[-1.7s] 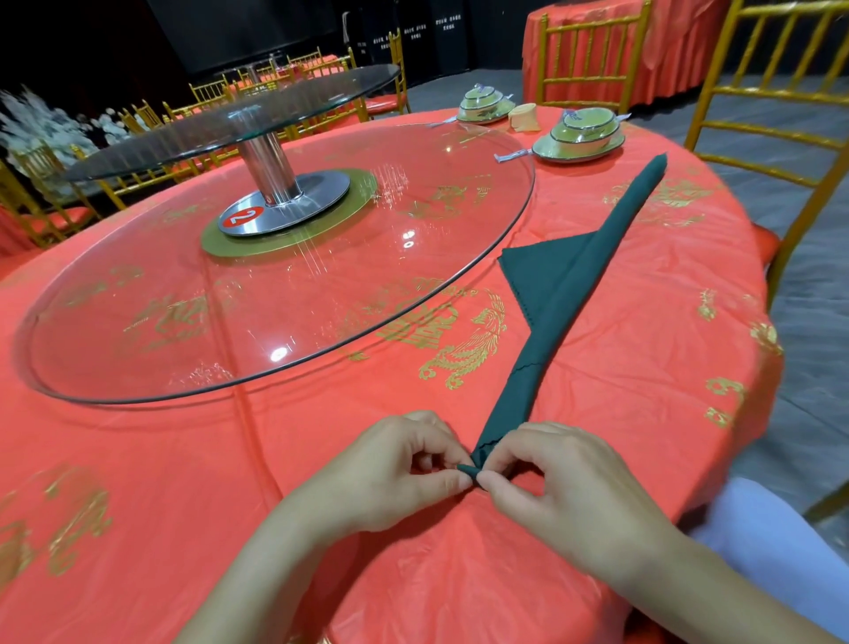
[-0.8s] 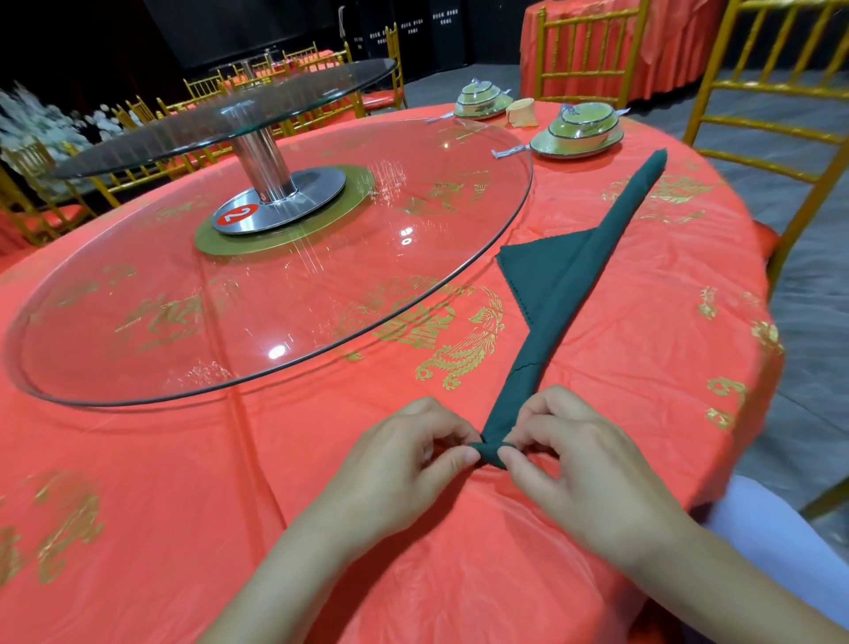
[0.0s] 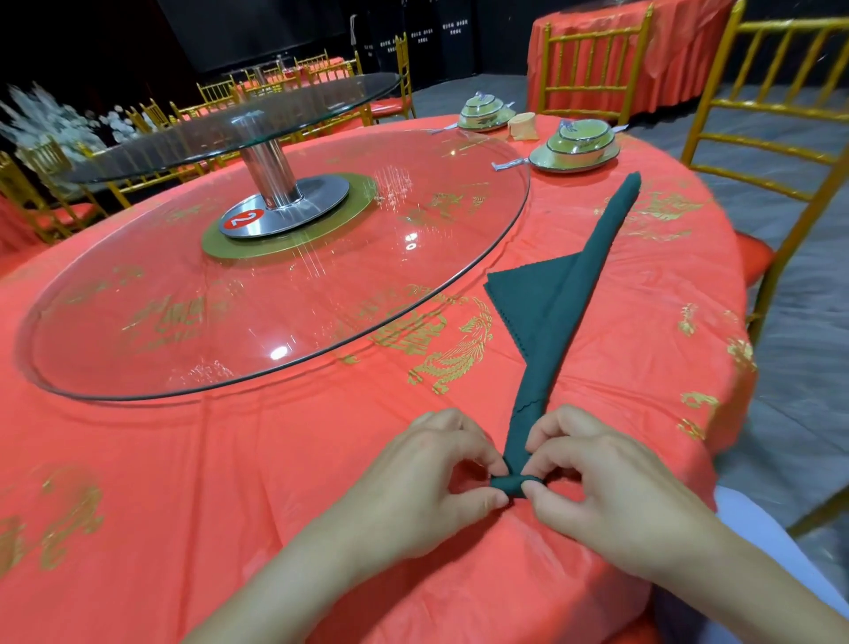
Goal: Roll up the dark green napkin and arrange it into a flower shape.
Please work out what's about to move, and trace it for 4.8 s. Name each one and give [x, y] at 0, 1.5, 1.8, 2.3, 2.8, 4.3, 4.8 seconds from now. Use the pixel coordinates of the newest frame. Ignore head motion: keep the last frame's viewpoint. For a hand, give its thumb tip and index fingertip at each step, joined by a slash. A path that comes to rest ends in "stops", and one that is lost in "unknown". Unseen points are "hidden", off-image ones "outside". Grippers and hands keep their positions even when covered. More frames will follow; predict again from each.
dark green cloth napkin: [548, 323] [571, 303] [571, 302] [566, 299] [565, 303] [576, 320] [586, 319]
left hand: [508, 495]/[508, 473] [516, 435]/[525, 420] [517, 437]/[530, 421] [514, 388]/[507, 382] [527, 401]/[522, 406] [558, 406]/[559, 381] [590, 394]/[583, 392]
right hand: [523, 492]/[522, 494] [536, 444]/[528, 430] [529, 446]/[530, 404] [531, 407]/[529, 379] [552, 440]/[547, 410] [575, 402]/[586, 402] [600, 424]/[613, 391]

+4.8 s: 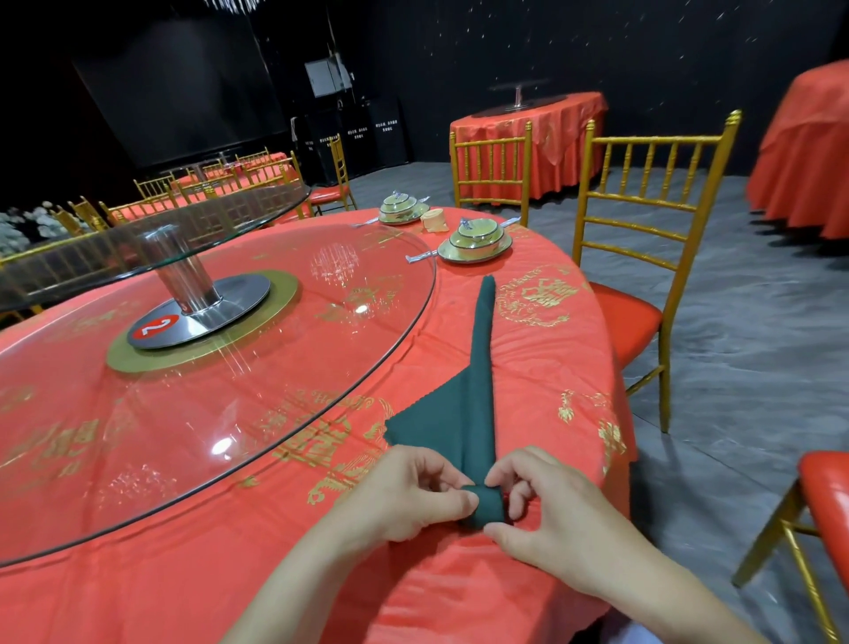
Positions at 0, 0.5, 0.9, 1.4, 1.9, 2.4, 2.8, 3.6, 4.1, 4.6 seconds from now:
dark green cloth napkin: [464, 422] [468, 437] [471, 434] [468, 422] [478, 429] [500, 475] [502, 471] [496, 433] [489, 424] [478, 401]
left hand: [477, 498]/[469, 498] [498, 516]/[480, 491] [496, 518]/[485, 489] [500, 498]/[488, 461] [507, 495]/[500, 467] [525, 499]/[500, 498] [528, 504]/[511, 469] [507, 437]/[481, 416] [495, 424]/[479, 397] [489, 407]/[475, 373]
right hand: [485, 532]/[490, 497] [498, 515]/[504, 507] [508, 528]/[502, 476] [496, 453]/[497, 458] [512, 508]/[497, 462] [532, 512]/[510, 476] [516, 469]/[510, 465] [513, 448]/[500, 434] [509, 441]/[500, 409] [492, 403]/[485, 378]

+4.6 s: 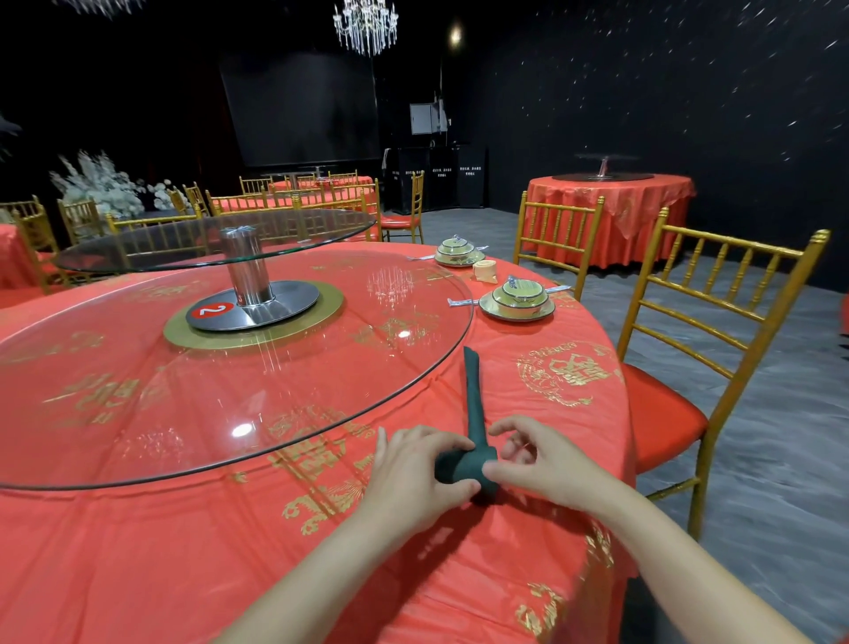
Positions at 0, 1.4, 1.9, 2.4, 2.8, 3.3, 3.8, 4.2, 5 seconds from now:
dark green cloth napkin: [471, 465] [479, 507] [482, 493] [473, 461] [474, 447] [470, 434] [471, 415] [468, 402] [473, 386]
left hand: [479, 474]/[475, 435] [498, 533]/[488, 477] [499, 526]/[496, 472] [488, 472]/[487, 441] [481, 457]/[480, 414] [478, 450]/[475, 415] [473, 409]/[475, 387] [471, 404]/[472, 380] [473, 400]/[474, 354]
right hand: [484, 471]/[484, 443] [497, 538]/[489, 479] [494, 495]/[488, 467] [488, 480]/[485, 446] [488, 448]/[483, 422] [480, 431]/[479, 416] [481, 431]/[480, 401] [480, 392]/[476, 392] [482, 370]/[481, 373]

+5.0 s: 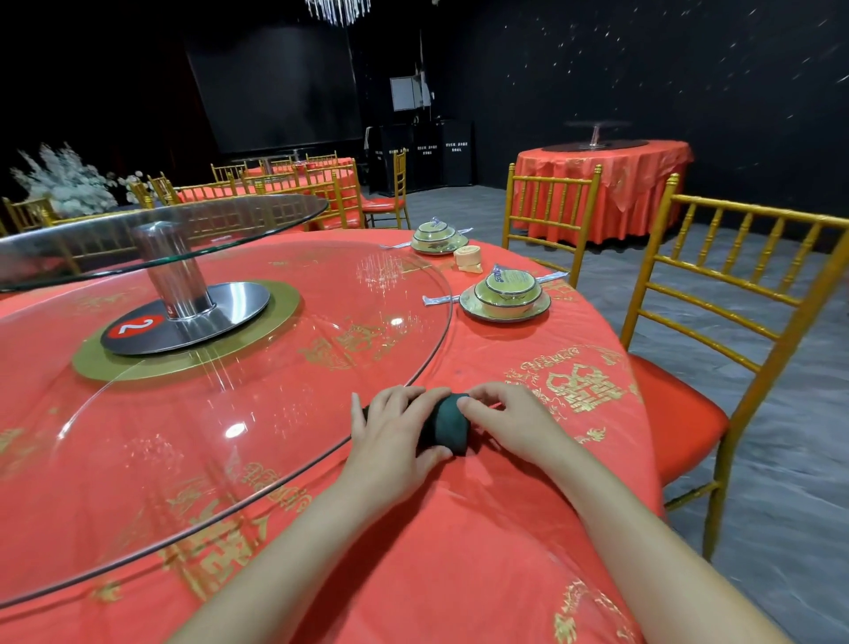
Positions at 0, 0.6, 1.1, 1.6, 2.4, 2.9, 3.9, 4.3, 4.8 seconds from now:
dark green cloth napkin: [447, 424] [375, 454] [255, 618] outside outside outside outside outside outside
left hand: [448, 442]/[448, 380] [388, 470]/[380, 427] [232, 618]/[277, 516] [258, 616]/[234, 605] [203, 637]/outside outside [164, 643]/[221, 634] outside/[194, 638] [186, 626]/[160, 641]
right hand: [459, 401]/[458, 404] [408, 428]/[383, 428] [250, 597]/[284, 503] [264, 603]/[318, 548] [236, 629]/[317, 581] [240, 606]/[302, 575] [280, 576]/[297, 574] [245, 594]/[280, 586] [220, 614]/[289, 609]

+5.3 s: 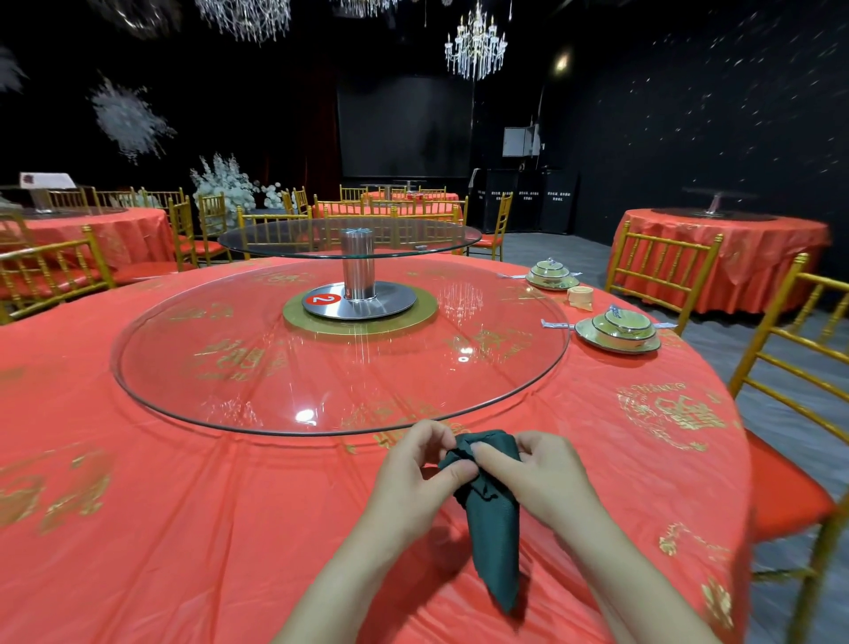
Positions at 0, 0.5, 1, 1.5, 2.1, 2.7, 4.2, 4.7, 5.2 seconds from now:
dark green cloth napkin: [490, 505] [477, 511] [486, 502] [476, 498] [467, 505] [485, 498] [478, 485] [476, 490] [479, 499]
left hand: [474, 469]/[456, 456] [436, 451]/[435, 446] [463, 462]/[459, 450] [459, 452]/[464, 438] [432, 457]/[445, 443] [468, 469]/[472, 442] [488, 525]/[466, 493] [467, 440]/[450, 436] [511, 458]/[486, 439]
right hand: [468, 449]/[492, 471] [459, 454]/[487, 470] [471, 450]/[493, 464] [460, 446]/[488, 472] [457, 455]/[475, 477] [469, 449]/[485, 466] [525, 417]/[519, 474] [501, 433]/[500, 438] [490, 422]/[489, 428]

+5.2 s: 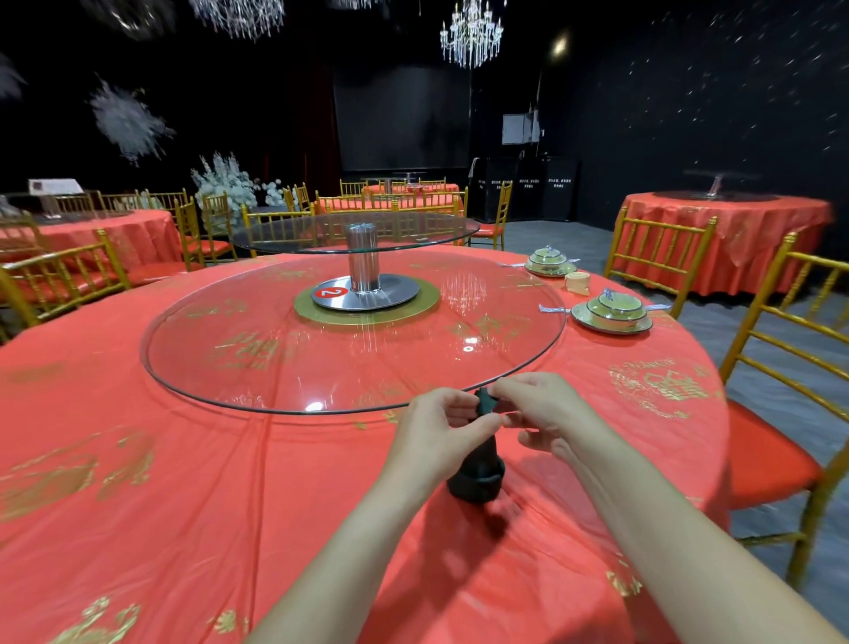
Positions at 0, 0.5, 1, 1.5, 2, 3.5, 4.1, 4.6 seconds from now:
dark green cloth napkin: [478, 458] [467, 451] [463, 460] [461, 459] [470, 459] [480, 465] [481, 468] [487, 468]
left hand: [505, 421]/[484, 408] [434, 412]/[443, 420] [403, 431]/[422, 437] [415, 406]/[423, 425] [429, 415]/[419, 440] [497, 492]/[454, 412] [498, 492]/[466, 419] [488, 481]/[469, 419]
right hand: [487, 393]/[485, 398] [516, 422]/[510, 422] [526, 446]/[516, 448] [454, 415]/[499, 421] [500, 432]/[497, 450] [489, 435]/[493, 447] [479, 438]/[496, 452] [495, 451]/[494, 452]

